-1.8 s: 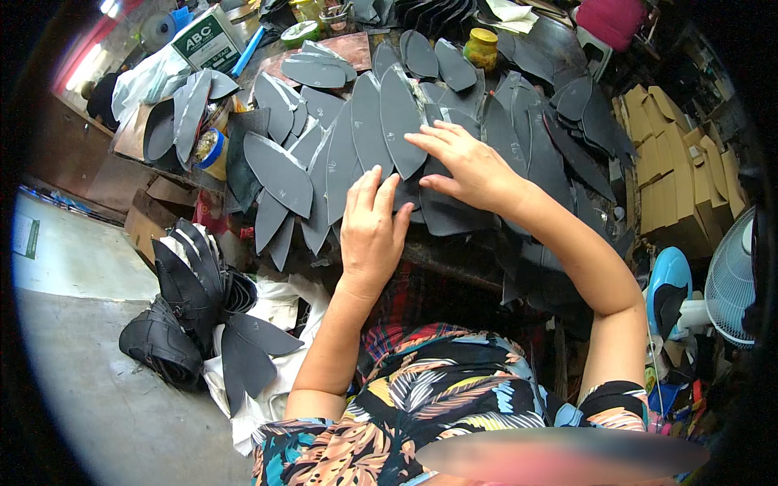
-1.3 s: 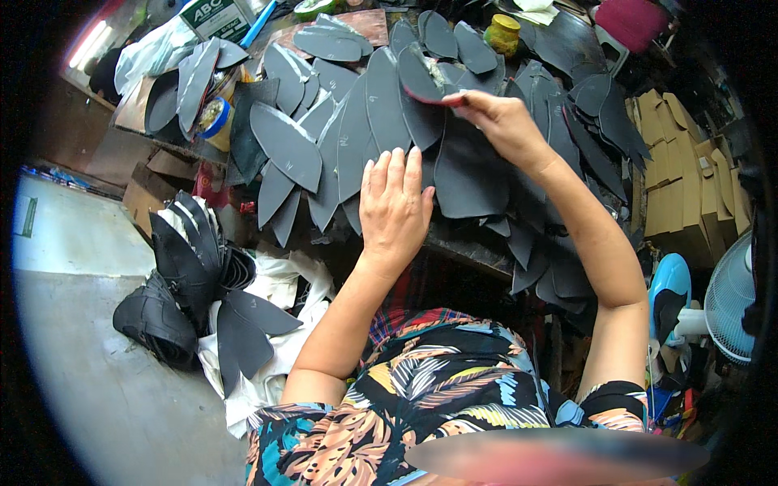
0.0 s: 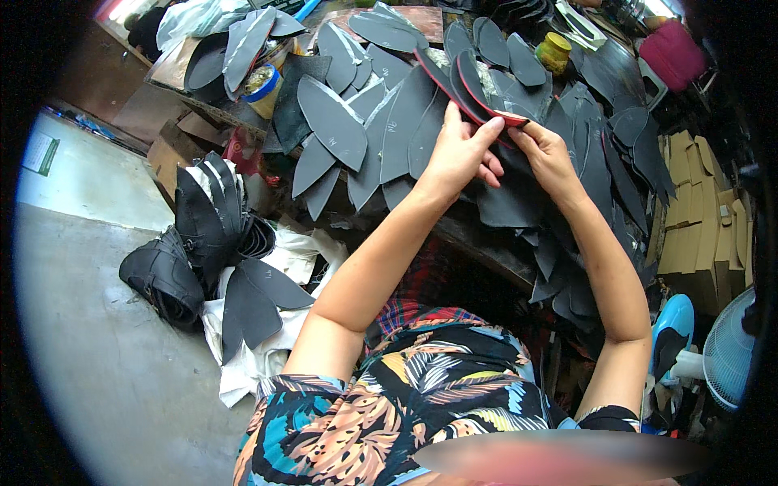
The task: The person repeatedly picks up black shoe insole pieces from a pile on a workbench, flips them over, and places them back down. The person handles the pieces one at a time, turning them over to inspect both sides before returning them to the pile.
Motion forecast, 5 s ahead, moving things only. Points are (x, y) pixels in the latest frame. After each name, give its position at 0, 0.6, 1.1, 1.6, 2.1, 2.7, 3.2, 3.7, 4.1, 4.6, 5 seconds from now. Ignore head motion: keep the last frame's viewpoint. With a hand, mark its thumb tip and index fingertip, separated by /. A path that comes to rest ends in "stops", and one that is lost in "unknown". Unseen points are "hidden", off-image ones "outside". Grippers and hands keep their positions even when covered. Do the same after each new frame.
black pointed insole piece with red underside: (477, 91) (533, 51) (576, 39) (589, 73) (511, 169) (517, 182) (518, 195) (540, 229) (508, 224) (521, 215) (531, 213)
small bunch of black leaf-shaped insole pieces: (444, 83) (438, 82) (420, 82) (421, 94) stops
left hand: (501, 121)/(485, 109) (428, 130)/(438, 106) (398, 148)/(407, 121) (420, 147)/(358, 106) (452, 197)/(455, 169) (461, 216)/(467, 187) (471, 230)/(450, 158) (503, 289)/(504, 213) (488, 250)/(482, 193) (499, 243)/(494, 184) (507, 239)/(501, 183)
right hand: (509, 130)/(497, 118) (580, 76)/(562, 68) (628, 78)/(616, 72) (636, 114)/(621, 96) (530, 228)/(523, 201) (531, 240)/(531, 217) (528, 270)/(529, 244) (556, 260)/(550, 229) (569, 282)/(557, 267) (634, 288)/(629, 275) (608, 263)/(603, 247)

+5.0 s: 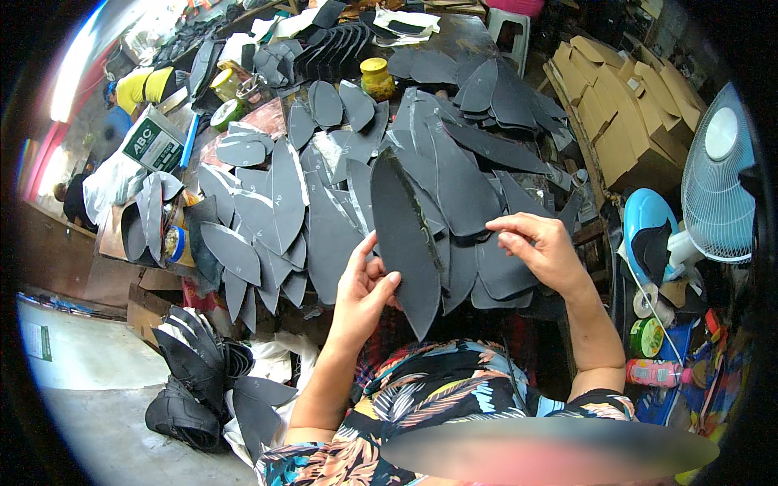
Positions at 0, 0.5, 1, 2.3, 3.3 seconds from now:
black pointed insole piece with red underside: (406, 241) (395, 226) (394, 205) (406, 208) (406, 210)
fanned stack of black and red insole pieces: (496, 92) (496, 92) (496, 92) (551, 61) (542, 67)
left hand: (397, 274)/(374, 230) (393, 255)/(368, 215) (404, 243)/(368, 205) (409, 247)/(375, 209) (407, 248)/(374, 211)
right hand: (503, 237)/(491, 226) (489, 246)/(478, 233) (501, 138)/(497, 117) (571, 64)/(576, 59) (553, 78)/(554, 58)

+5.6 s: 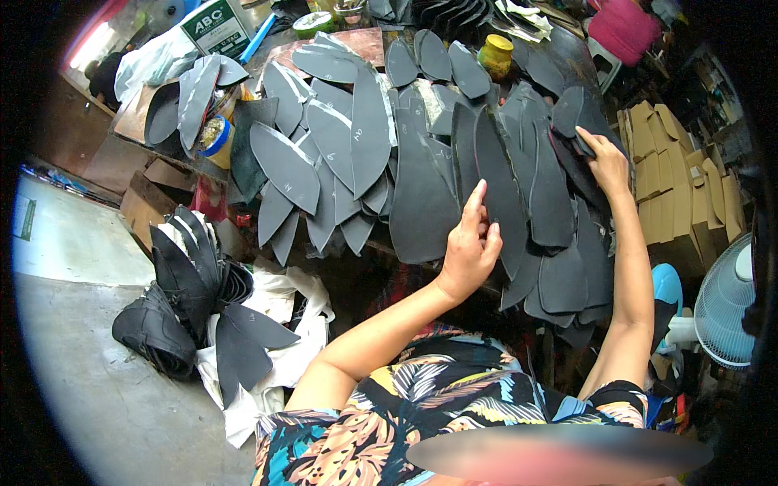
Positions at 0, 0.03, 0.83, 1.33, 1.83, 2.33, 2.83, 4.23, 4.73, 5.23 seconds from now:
black pointed insole piece with red underside: (501, 188) (500, 189) (380, 166) (375, 154) (377, 159) (376, 164) (383, 175) (379, 170) (378, 163) (378, 163)
black pointed insole piece with glued edge: (466, 146) (466, 146) (466, 146) (466, 146) (466, 146) (466, 146) (488, 181) (481, 208) (485, 192) (507, 204)
left hand: (494, 227)/(478, 181) (494, 226)/(479, 181) (367, 191)/(357, 154) (431, 252)/(437, 197) (447, 252)/(459, 202) (454, 237)/(473, 213) (468, 234)/(489, 215) (423, 246)/(445, 216) (422, 243)/(444, 215) (412, 230)/(433, 203)
right hand: (595, 150)/(587, 118) (593, 152)/(585, 119) (457, 218)/(454, 175) (513, 240)/(515, 195) (526, 252)/(527, 210) (547, 265)/(551, 230) (546, 266)/(548, 239) (510, 248)/(508, 235) (498, 257)/(487, 232) (528, 257)/(527, 236)

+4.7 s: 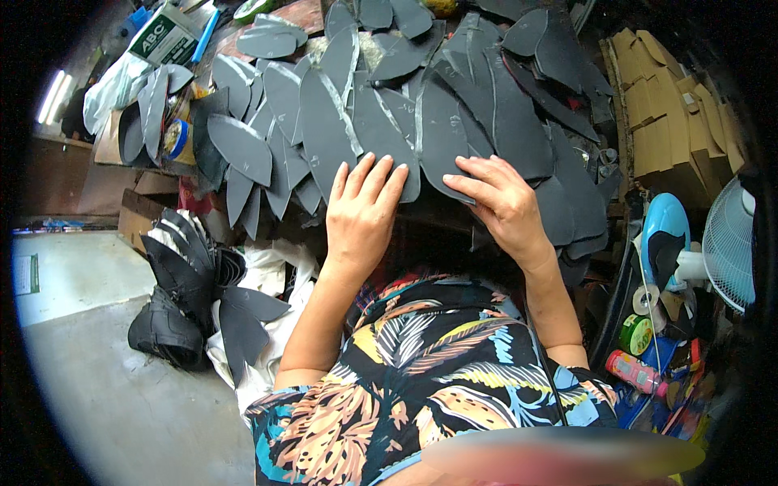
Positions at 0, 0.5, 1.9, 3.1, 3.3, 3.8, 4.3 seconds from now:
black pointed insole piece with glued edge: (442, 134) (464, 142) (475, 126) (481, 133) stops
left hand: (387, 198)/(403, 165) (375, 187)/(390, 155) (464, 207)/(474, 179) (456, 211)/(463, 190) stops
right hand: (471, 201)/(451, 175) (501, 197)/(493, 174) (497, 79)/(480, 56) outside outside outside outside

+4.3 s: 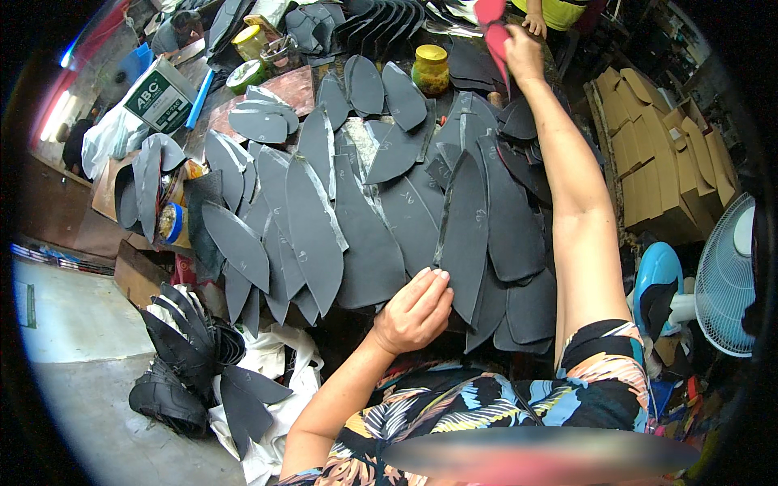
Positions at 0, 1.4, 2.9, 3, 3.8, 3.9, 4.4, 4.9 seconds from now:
bunch of black insole pieces with red undersides: (495, 30) (514, 25) (481, 68) (483, 67) (522, 35) (519, 35) (519, 46) (466, 214)
right hand: (502, 37)/(500, 27) (498, 36)/(495, 25) (505, 83)/(497, 69) (509, 80)/(503, 64) (535, 34)/(531, 24) (525, 45)/(520, 35) (510, 54)/(492, 41) (509, 258)/(479, 242)

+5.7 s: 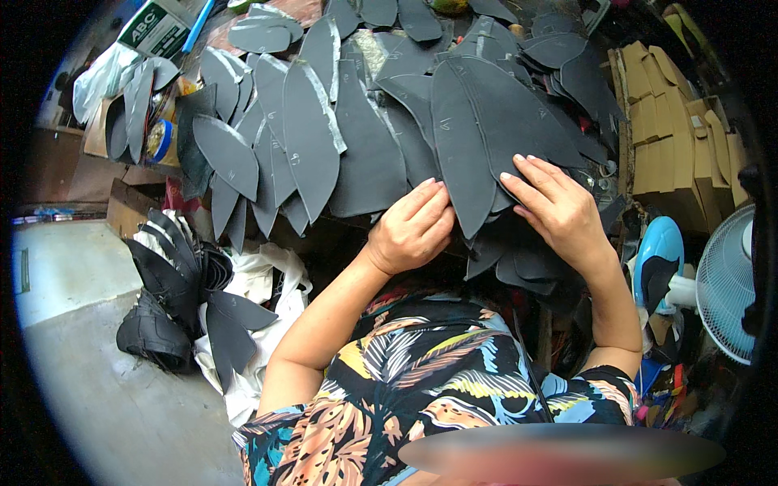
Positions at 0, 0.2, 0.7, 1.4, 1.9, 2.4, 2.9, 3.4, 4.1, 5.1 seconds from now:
bunch of black insole pieces with red undersides: (489, 131) (488, 136) (620, 103) (484, 125) (494, 109) (638, 49) outside (523, 60) (475, 136) outside
right hand: (526, 206)/(510, 173) (530, 199)/(513, 174) (661, 165)/(668, 145) (515, 196)/(496, 161) (559, 163)/(553, 133) (683, 70)/(680, 63) outside (578, 62)/(563, 35) (541, 175)/(518, 155) outside

